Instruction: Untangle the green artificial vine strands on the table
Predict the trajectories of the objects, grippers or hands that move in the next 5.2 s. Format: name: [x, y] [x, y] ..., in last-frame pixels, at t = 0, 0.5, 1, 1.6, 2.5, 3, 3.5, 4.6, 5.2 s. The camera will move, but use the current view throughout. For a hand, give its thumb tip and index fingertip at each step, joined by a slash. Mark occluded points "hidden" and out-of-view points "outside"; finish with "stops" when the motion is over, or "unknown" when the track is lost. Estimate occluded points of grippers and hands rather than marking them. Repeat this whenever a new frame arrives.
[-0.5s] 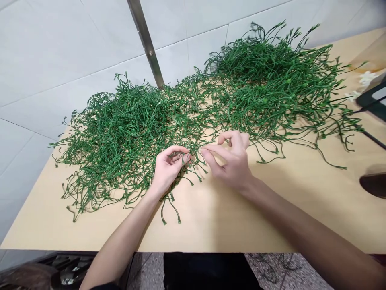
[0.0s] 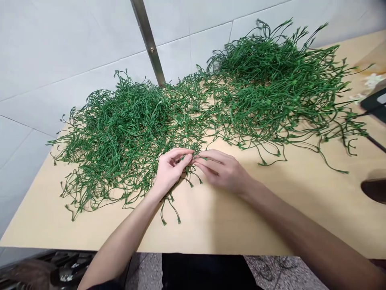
small tangle of green vine strands: [193, 163] [197, 162] [198, 165] [200, 167] [199, 165] [198, 166] [197, 167] [196, 166] [192, 161]
left hand: [194, 156]/[195, 154] [197, 160]/[200, 156] [196, 163]/[201, 158] [195, 164]/[202, 160] [194, 162]/[199, 160] [194, 161]/[200, 157] [190, 162]/[197, 161] [187, 162]/[195, 161] [189, 155]/[194, 153]
right hand: [199, 165]/[194, 166] [202, 158]/[202, 159] [200, 161]/[203, 168] [203, 164]/[208, 170] [204, 163]/[201, 167] [202, 162]/[203, 166] [201, 163]/[204, 169] [205, 161]/[203, 172] [203, 154]/[199, 149]

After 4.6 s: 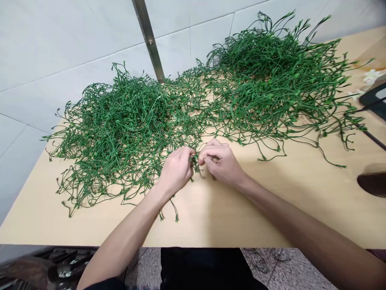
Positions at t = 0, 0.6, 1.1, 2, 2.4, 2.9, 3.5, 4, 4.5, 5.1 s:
small tangle of green vine strands: [195, 161] [191, 156] [191, 155] [179, 152] [185, 150] [200, 148] [223, 128] [200, 148] [197, 153] [196, 158]
left hand: [186, 158]/[194, 157] [188, 150]/[193, 148] [189, 150]/[191, 145] [179, 140]/[174, 138] [180, 140]/[176, 132] [198, 162]/[202, 147] [186, 153]/[185, 151] [187, 151]/[186, 152] [193, 156]/[196, 144] [193, 153]/[189, 150]
right hand: [205, 156]/[202, 167] [203, 149]/[199, 144] [206, 144]/[201, 145] [199, 154]/[201, 149] [192, 174]/[188, 166] [199, 151]/[198, 136] [234, 121]/[234, 129] [205, 142]/[212, 136] [198, 148]/[203, 135] [212, 130]/[207, 139]

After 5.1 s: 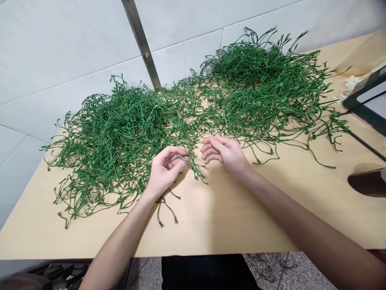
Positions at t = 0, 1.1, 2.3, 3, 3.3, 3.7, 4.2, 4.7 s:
left hand: [190, 159]/[186, 156] [191, 162]/[193, 160] [191, 158]/[189, 160] [190, 162]/[188, 161] [185, 159]/[184, 159] [180, 152]/[188, 156] [192, 160]/[188, 155] [192, 160]/[192, 157]
right hand: [206, 137]/[203, 145] [199, 149]/[201, 150] [200, 156]/[200, 144] [199, 156]/[200, 145] [195, 158]/[198, 151] [198, 157]/[193, 158] [195, 164]/[190, 158] [195, 154]/[197, 157]

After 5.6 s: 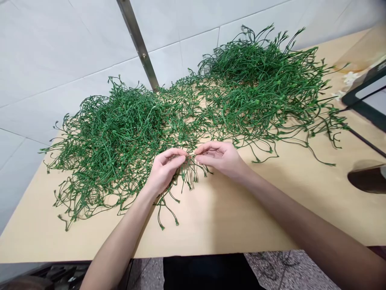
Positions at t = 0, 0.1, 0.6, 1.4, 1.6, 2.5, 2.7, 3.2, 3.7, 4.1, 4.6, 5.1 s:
small tangle of green vine strands: [191, 167] [189, 168] [191, 169] [192, 171] [192, 172] [195, 173] [197, 174] [191, 169] [190, 170] [194, 167] [192, 171] [193, 171]
single green vine strand: hidden hidden hidden hidden hidden hidden hidden [210, 186] [218, 188] stops
left hand: [186, 158]/[185, 155] [177, 148]/[186, 154] [193, 161]/[190, 159] [195, 165]/[191, 164] [194, 166]/[191, 165] [196, 164]/[192, 167] [198, 167]/[195, 169] [194, 160]/[185, 157] [192, 159]/[184, 154] [195, 160]/[192, 161] [196, 162]/[192, 163] [198, 164]/[194, 164]
right hand: [194, 161]/[196, 154] [195, 161]/[197, 154] [194, 163]/[194, 157] [195, 165]/[192, 161] [195, 166]/[190, 163] [198, 165]/[193, 161] [200, 164]/[195, 162] [200, 164]/[193, 151] [190, 164]/[193, 158] [195, 153]/[195, 152] [200, 156]/[199, 146] [199, 166]/[199, 148]

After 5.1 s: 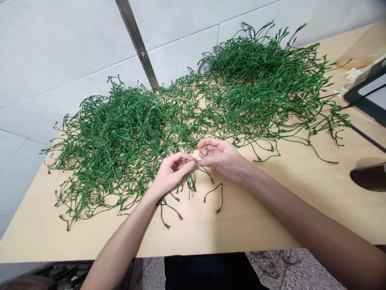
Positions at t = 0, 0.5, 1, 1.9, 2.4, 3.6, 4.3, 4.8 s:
left hand: [198, 163]/[195, 163] [196, 162]/[192, 163] [195, 160]/[191, 162] [195, 160]/[190, 164] [195, 161]/[192, 164] [194, 160]/[188, 158] [194, 162]/[190, 160] [192, 158]/[187, 153]
right hand: [200, 165]/[199, 148] [195, 172]/[192, 159] [199, 159]/[198, 146] [192, 170]/[192, 159] [194, 154]/[195, 162] [195, 162]/[195, 163] [197, 166]/[191, 162] [197, 167]/[188, 155]

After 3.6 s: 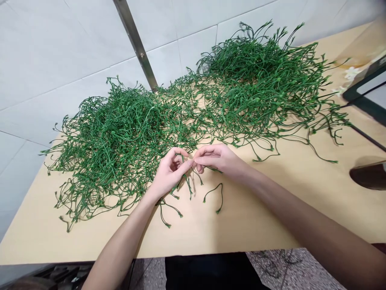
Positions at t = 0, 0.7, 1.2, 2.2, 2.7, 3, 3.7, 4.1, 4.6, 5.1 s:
single green vine strand: hidden hidden hidden hidden hidden hidden [213, 172] [217, 178] [225, 184] [225, 184]
left hand: [193, 160]/[188, 158] [194, 162]/[189, 160] [192, 158]/[187, 153] [192, 162]/[187, 159] [194, 161]/[187, 161] [190, 157]/[189, 160] [187, 156]/[182, 152] [192, 159]/[184, 152] [197, 164]/[188, 152] [198, 165]/[193, 160]
right hand: [195, 162]/[195, 163] [197, 166]/[190, 162] [196, 167]/[188, 155] [187, 167]/[190, 162] [194, 171]/[191, 162] [195, 171]/[190, 160] [197, 164]/[191, 161] [191, 165]/[193, 165] [198, 166]/[199, 170] [199, 170]/[205, 171]

